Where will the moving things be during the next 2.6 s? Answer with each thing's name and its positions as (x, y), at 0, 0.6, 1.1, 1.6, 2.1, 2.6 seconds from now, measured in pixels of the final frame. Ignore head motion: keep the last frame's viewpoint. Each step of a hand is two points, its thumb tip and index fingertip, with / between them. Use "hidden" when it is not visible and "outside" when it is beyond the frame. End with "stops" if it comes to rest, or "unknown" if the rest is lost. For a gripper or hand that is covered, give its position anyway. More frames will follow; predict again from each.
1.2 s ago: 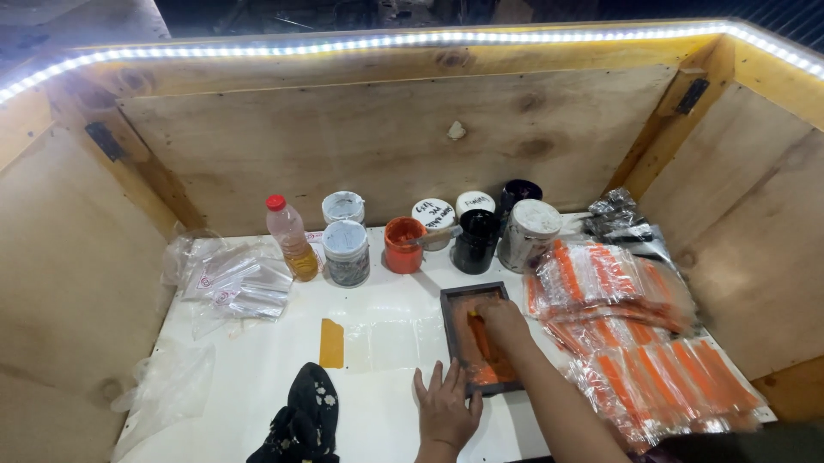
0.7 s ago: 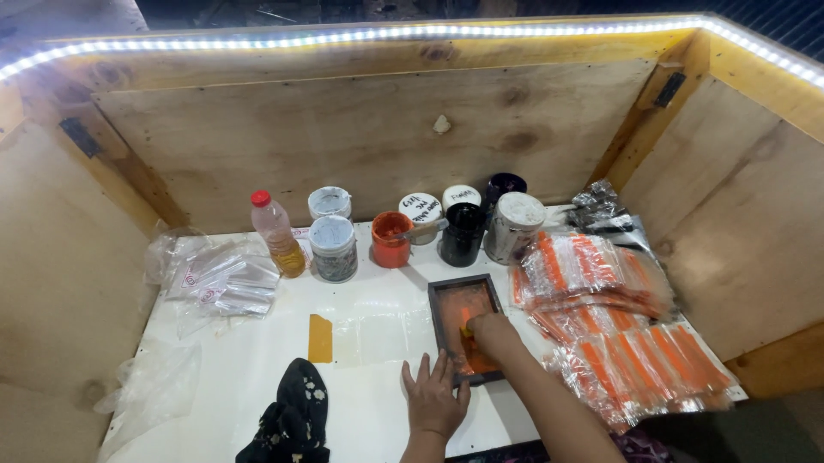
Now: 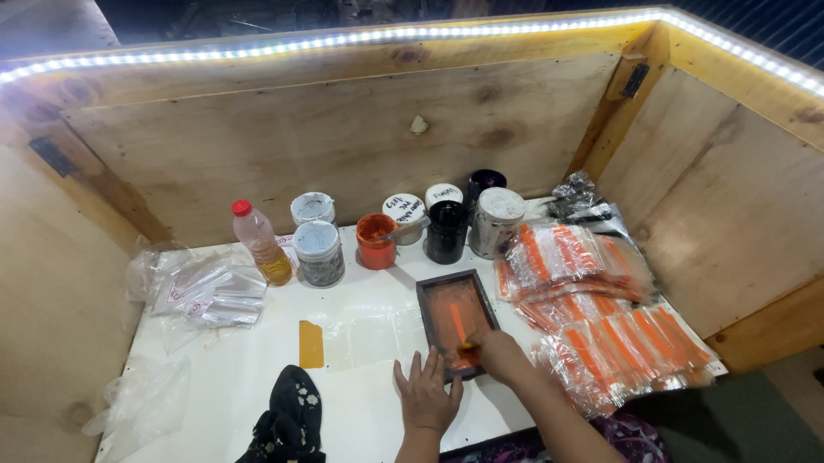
small yellow ink-covered squeegee: (469, 349) (473, 329) (464, 312) (456, 326) (459, 343) (466, 356)
right hand: (474, 352)/(464, 348) (473, 320)/(474, 320) (469, 311)/(459, 297) (469, 327)/(459, 324) (475, 342)/(460, 347) (482, 360)/(476, 361)

